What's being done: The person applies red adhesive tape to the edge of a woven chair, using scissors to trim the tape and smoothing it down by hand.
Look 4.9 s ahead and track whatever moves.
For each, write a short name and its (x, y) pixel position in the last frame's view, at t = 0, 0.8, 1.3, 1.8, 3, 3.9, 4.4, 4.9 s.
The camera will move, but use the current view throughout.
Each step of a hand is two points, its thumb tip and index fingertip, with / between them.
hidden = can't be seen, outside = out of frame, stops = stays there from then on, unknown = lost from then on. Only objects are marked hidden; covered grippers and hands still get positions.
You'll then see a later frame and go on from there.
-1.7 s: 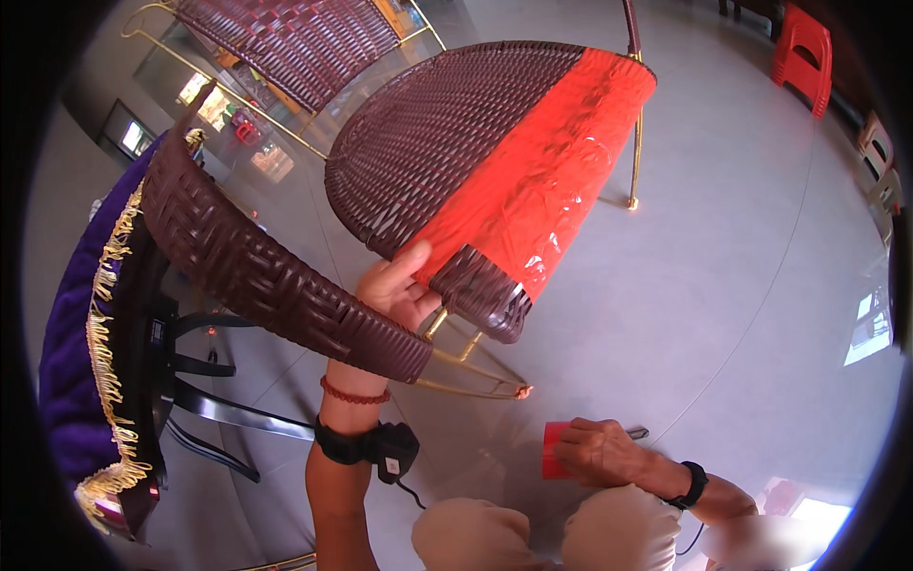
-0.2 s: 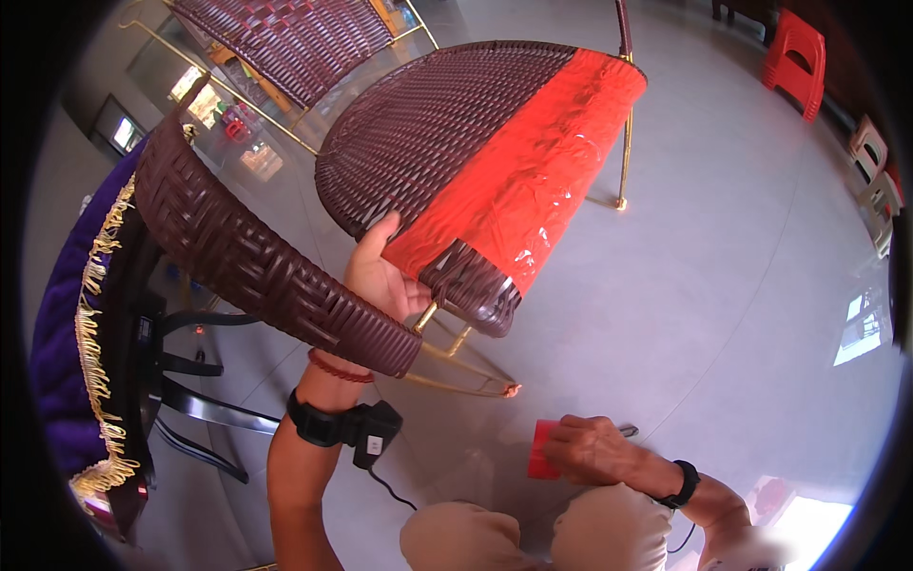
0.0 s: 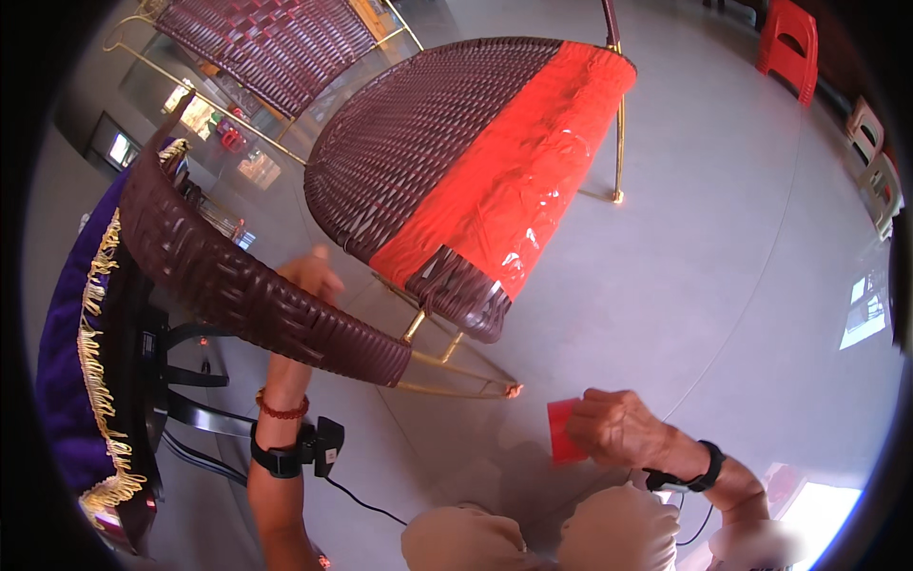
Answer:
red tape roll: (568, 431) (576, 360) (570, 381) (588, 384) (777, 198) (765, 172) (766, 167) (780, 164)
left hand: (340, 256)/(345, 274) (441, 209)/(460, 159) (378, 299)/(384, 257) (427, 281)/(444, 250) (539, 239)/(444, 253) (557, 244)/(474, 224) (557, 185)/(482, 184) (637, 120)/(596, 84)
right hand: (588, 437)/(591, 436) (594, 379)/(594, 372) (597, 403)/(600, 397) (624, 416)/(622, 399) (861, 238)/(858, 207) (824, 178)/(817, 155) (819, 165)/(812, 144) (822, 165)/(818, 148)

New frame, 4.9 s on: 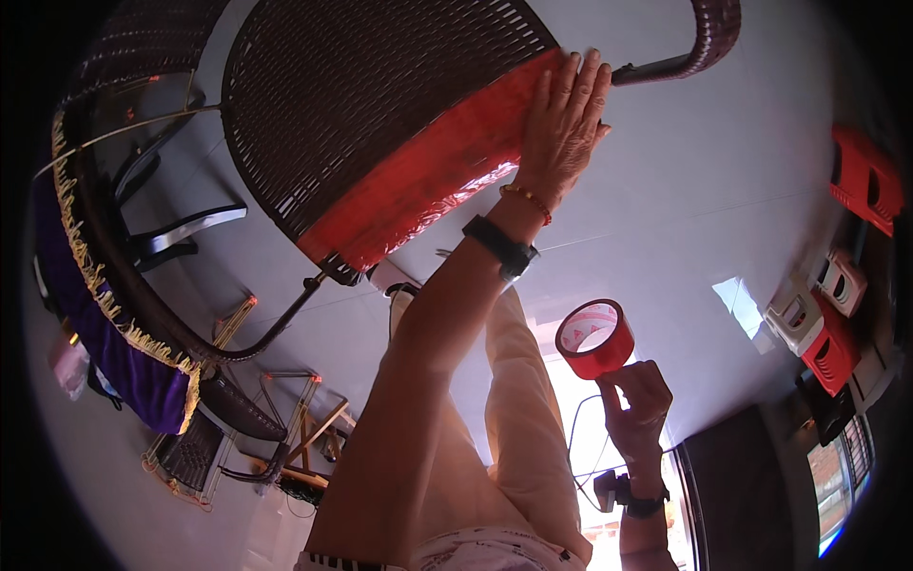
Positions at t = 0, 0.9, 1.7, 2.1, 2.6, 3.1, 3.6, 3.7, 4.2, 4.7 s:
red tape roll: (595, 338) (525, 353) (412, 381) (421, 383) (413, 388) (401, 390) (395, 380) (393, 373) (357, 351) (335, 346)
left hand: (608, 130)/(603, 70) (389, 255)/(345, 220) (420, 397)/(417, 370) (431, 412)/(428, 371) (443, 392)/(440, 366) (418, 398)/(421, 356) (408, 382)/(410, 345) (406, 369)/(404, 337) (370, 351)/(367, 342) (341, 338)/(335, 339)
right hand: (604, 377)/(605, 380) (548, 393)/(546, 395) (438, 418)/(428, 420) (443, 396)/(438, 399) (453, 402)/(457, 406) (499, 330)/(514, 332) (543, 271)/(557, 272) (547, 253)/(559, 255) (564, 179)/(574, 183) (576, 134)/(583, 134)

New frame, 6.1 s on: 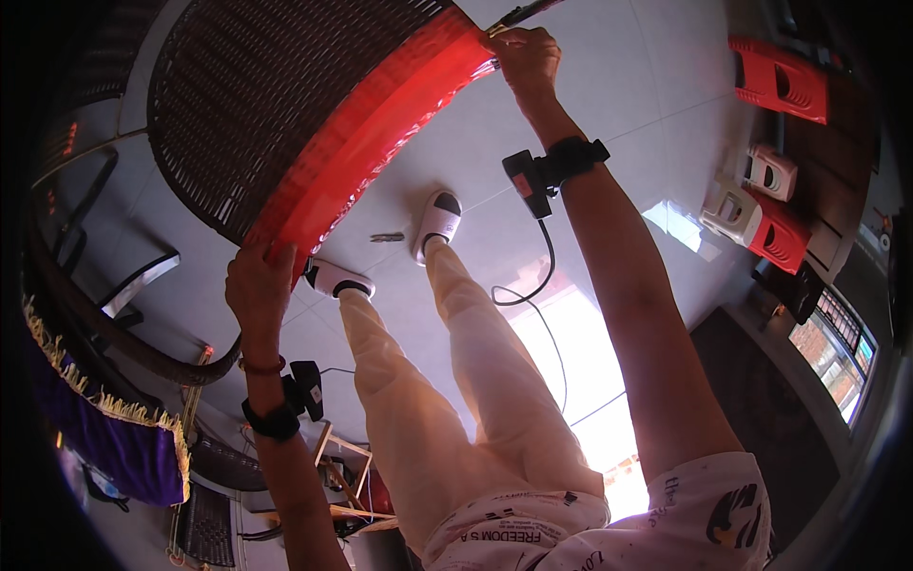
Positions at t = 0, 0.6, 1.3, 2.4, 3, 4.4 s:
red tape roll: (280, 263) (283, 256) (287, 254) (289, 253) (297, 244) (298, 273)
left hand: (292, 244)/(269, 248) (293, 237)/(272, 240) (294, 233)/(273, 240) (293, 237)/(275, 242) (303, 228)/(284, 244) (311, 263)/(295, 261)
right hand: (477, 39)/(491, 42) (474, 39)/(492, 39) (494, 39)/(495, 43) (457, 64)/(482, 33) (402, 115)/(432, 66) unknown

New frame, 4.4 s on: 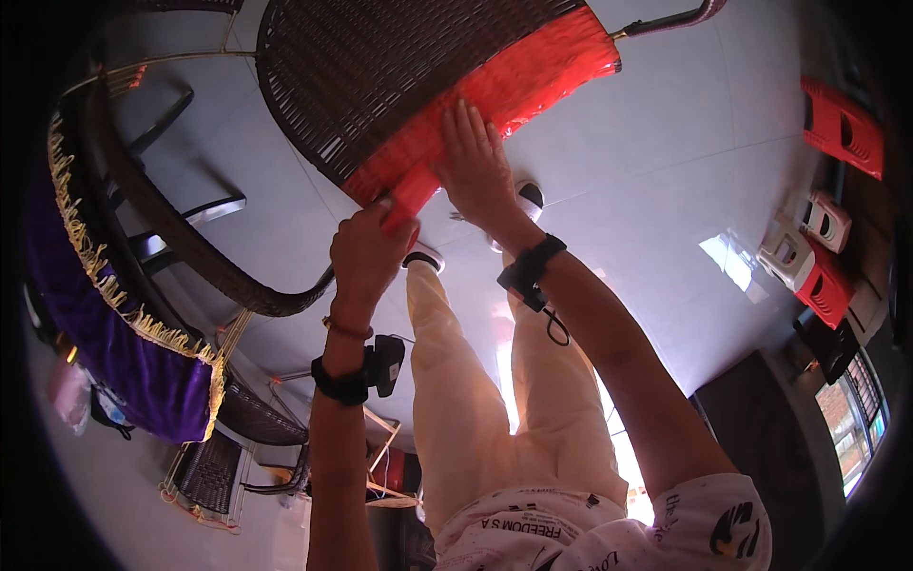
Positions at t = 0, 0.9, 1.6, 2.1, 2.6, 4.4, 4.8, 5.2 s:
red tape roll: (399, 224) (385, 221) (376, 242) (373, 226) (376, 219) (366, 230) (375, 229) (373, 236)
small metal scissors: (458, 216) (458, 216) (458, 216) (458, 216) (458, 216) (473, 222) (393, 184) (402, 166)
left hand: (417, 216)/(396, 212) (399, 211)/(369, 200) (402, 216)/(370, 203) (394, 205)/(361, 182) (413, 187)/(373, 179) (366, 194)/(345, 217) (392, 203)/(377, 207) (389, 238)/(356, 241)

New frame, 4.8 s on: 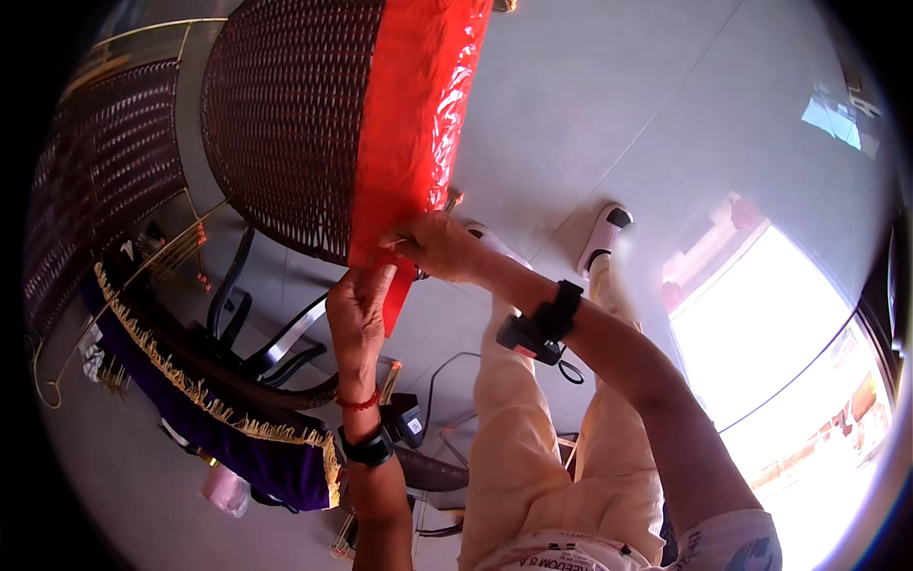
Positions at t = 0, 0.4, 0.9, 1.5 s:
red tape roll: (391, 295) (392, 303) (392, 329) (383, 346)
small metal scissors: (404, 238) (408, 216) (407, 209) (431, 304)
left hand: (390, 265)/(389, 272) (404, 300)/(382, 313) (408, 316)/(371, 305) (398, 333)/(363, 300)
right hand: (397, 244)/(389, 241) (399, 228)/(394, 239) (396, 221)/(387, 215) (438, 299)/(444, 318)

